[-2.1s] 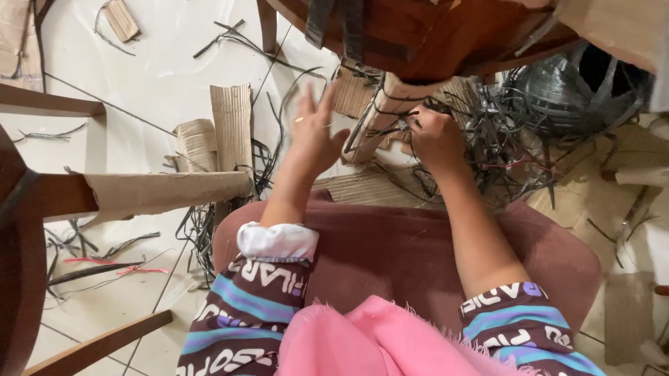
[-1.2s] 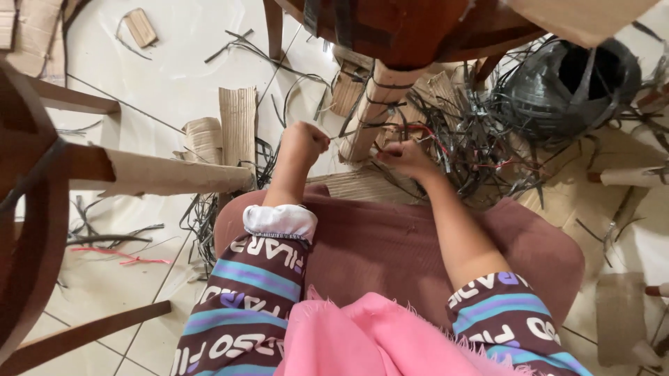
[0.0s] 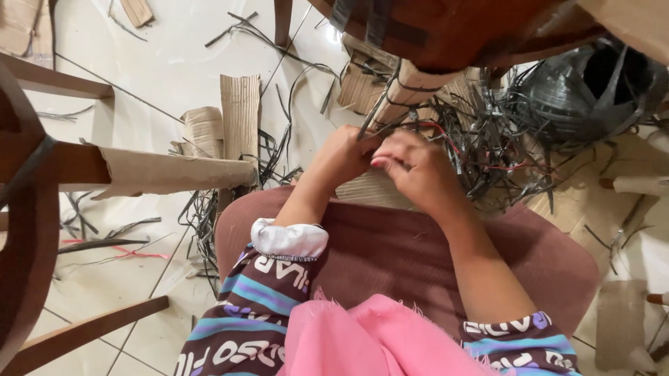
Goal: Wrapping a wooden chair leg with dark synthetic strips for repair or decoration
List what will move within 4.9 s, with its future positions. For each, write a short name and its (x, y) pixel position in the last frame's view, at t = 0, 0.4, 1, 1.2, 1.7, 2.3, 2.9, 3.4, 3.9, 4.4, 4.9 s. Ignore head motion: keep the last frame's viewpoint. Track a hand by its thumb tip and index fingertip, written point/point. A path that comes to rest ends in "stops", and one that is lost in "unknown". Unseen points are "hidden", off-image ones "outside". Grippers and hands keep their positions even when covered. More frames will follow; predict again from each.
black plastic binding strip: (373, 136) (374, 145) (369, 136) (367, 140) (371, 144) (379, 133) (385, 133) (387, 136) stops
left hand: (376, 156)/(378, 155) (379, 157)/(377, 149) (371, 136)/(365, 135) (362, 138)/(358, 123) (362, 142)/(360, 146) (339, 125)/(341, 132) (386, 141)/(384, 147) (394, 143)/(392, 141) (385, 142)/(383, 143) (386, 145)/(381, 148) (387, 148)/(383, 150)
right hand: (373, 162)/(374, 156) (385, 152)/(384, 152) (378, 149)/(375, 144) (378, 156)/(378, 152) (381, 161)/(379, 150) (402, 130)/(407, 134) (402, 149)/(403, 142) (390, 156)/(385, 172) (390, 149)/(392, 142) (391, 144)/(396, 138) (385, 144)/(392, 139)

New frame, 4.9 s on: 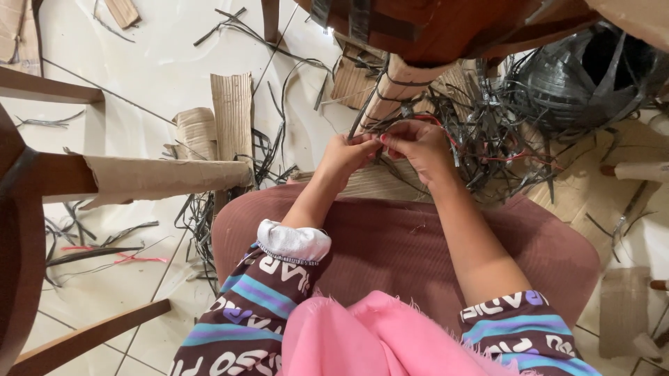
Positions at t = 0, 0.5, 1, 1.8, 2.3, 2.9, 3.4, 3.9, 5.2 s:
left hand: (382, 141)/(379, 143) (379, 144)/(373, 140) (385, 144)/(381, 133) (378, 146)/(378, 136) (384, 146)/(383, 138) (386, 148)/(384, 137) (384, 154)/(389, 141) (378, 147)/(385, 137) (366, 156)/(361, 154)
right hand: (380, 138)/(386, 132) (382, 136)/(384, 132) (386, 137)/(385, 132) (381, 138)/(379, 134) (380, 139)/(384, 135) (389, 137)/(386, 129) (390, 140)/(387, 130) (390, 142)/(389, 127) (395, 122)/(398, 113)

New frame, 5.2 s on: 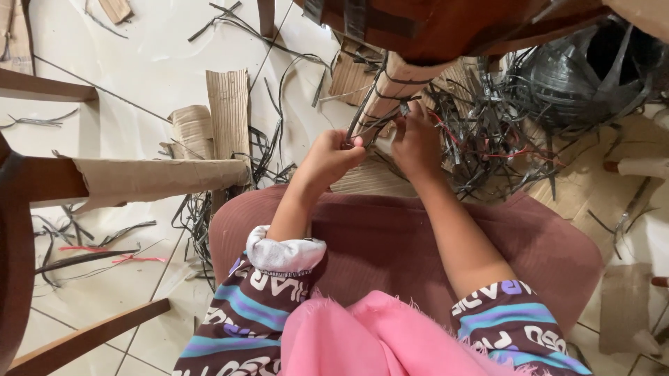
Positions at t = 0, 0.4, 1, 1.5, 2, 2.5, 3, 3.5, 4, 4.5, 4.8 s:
short black plastic strip: hidden hidden (272, 174) (279, 150) (362, 132) (350, 122) (246, 80) (266, 84) (278, 82) (284, 110) (284, 110)
curled black plastic strip: hidden hidden hidden (242, 153) (355, 170) (388, 168) (314, 161) (293, 128) (413, 161) (404, 176) (404, 176)
left hand: (368, 154)/(363, 152) (371, 202)/(360, 195) (379, 218)/(384, 219) (372, 211)/(371, 203) (380, 182)/(371, 148) (350, 107)/(348, 101) (272, 78)/(274, 71) (314, 95)/(312, 84) (308, 93)/(312, 88) (332, 157)/(318, 145) (351, 115)/(367, 72)
right hand: (397, 119)/(400, 110) (392, 175)/(394, 173) (304, 162)/(298, 155) (308, 136)/(303, 136) (400, 153)/(392, 145) (391, 157)/(388, 148) (357, 169)/(355, 182) (321, 154)/(329, 138) (429, 148)/(432, 156) (455, 102)/(447, 100) (412, 110)/(413, 115)

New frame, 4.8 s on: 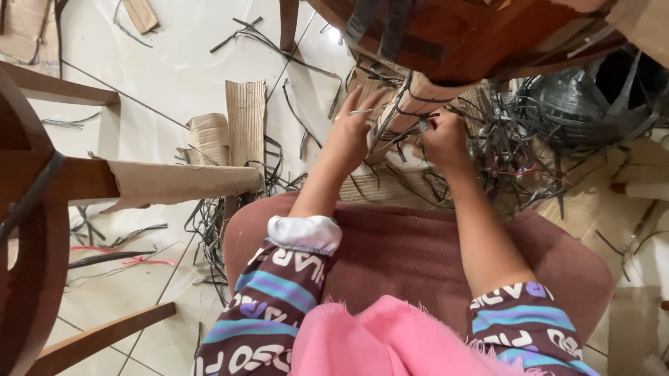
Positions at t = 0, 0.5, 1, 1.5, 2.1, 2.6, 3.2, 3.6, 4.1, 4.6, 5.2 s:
black plastic binding strip: (393, 136) (392, 139) (385, 156) (385, 159) (389, 155) (384, 152) (381, 155) (382, 157) (383, 155) (376, 158) (386, 153)
left hand: (367, 128)/(385, 88) (368, 136)/(370, 131) (371, 161)/(367, 156) (386, 157)/(378, 154) (386, 159)/(380, 160) (382, 166)/(382, 166) (381, 169)/(381, 166) (375, 171)/(379, 173) (365, 163)/(367, 168) (346, 134)/(355, 135) (387, 152)/(383, 166)
right hand: (424, 126)/(425, 130) (402, 148)/(410, 151) (395, 171)/(394, 169) (379, 178)/(378, 179) (382, 167)/(382, 167) (388, 151)/(390, 149) (381, 158)/(386, 163) (385, 152)/(393, 163) (402, 149)/(411, 153) (387, 166)/(386, 170) (389, 160)/(397, 144)

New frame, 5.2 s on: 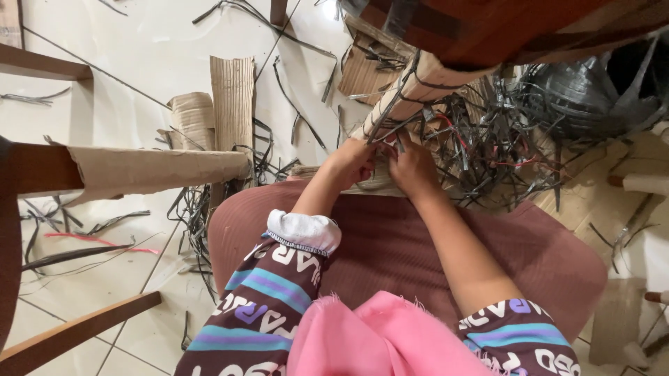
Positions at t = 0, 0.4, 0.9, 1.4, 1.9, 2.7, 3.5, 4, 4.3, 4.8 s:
right hand: (385, 149)/(393, 131) (390, 145)/(393, 149) (412, 135)/(410, 138) (404, 160)/(401, 164) (391, 166)/(383, 164) (382, 144)/(390, 141) (383, 142)/(386, 139) (382, 147)/(387, 141) stops

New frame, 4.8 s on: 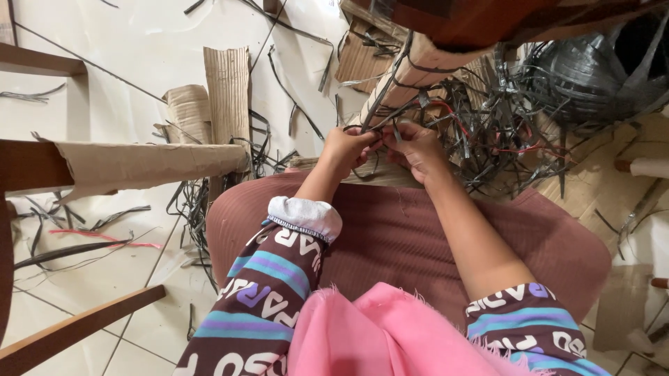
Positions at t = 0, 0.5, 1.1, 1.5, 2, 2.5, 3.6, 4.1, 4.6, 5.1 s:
black plastic binding strip: (376, 127) (377, 129) (375, 128) (373, 128) (366, 129) (389, 107) (395, 102) (351, 75) (308, 58) (295, 60)
left hand: (379, 135)/(369, 138) (381, 137)/(364, 138) (381, 139)/(368, 142) (364, 136)/(361, 128) (336, 115)/(335, 99) (373, 141)/(363, 97) (400, 105)/(401, 67) (360, 75)/(357, 31) (327, 58)/(313, 4) (305, 64)/(307, 34)
right hand: (382, 136)/(389, 130) (381, 137)/(384, 133) (375, 134)/(380, 134) (394, 119)/(396, 120) (365, 160)/(370, 157) (483, 84)/(467, 104) (403, 101)/(414, 109) (360, 74)/(362, 72) (316, 63)/(323, 50) (300, 63)/(310, 63)

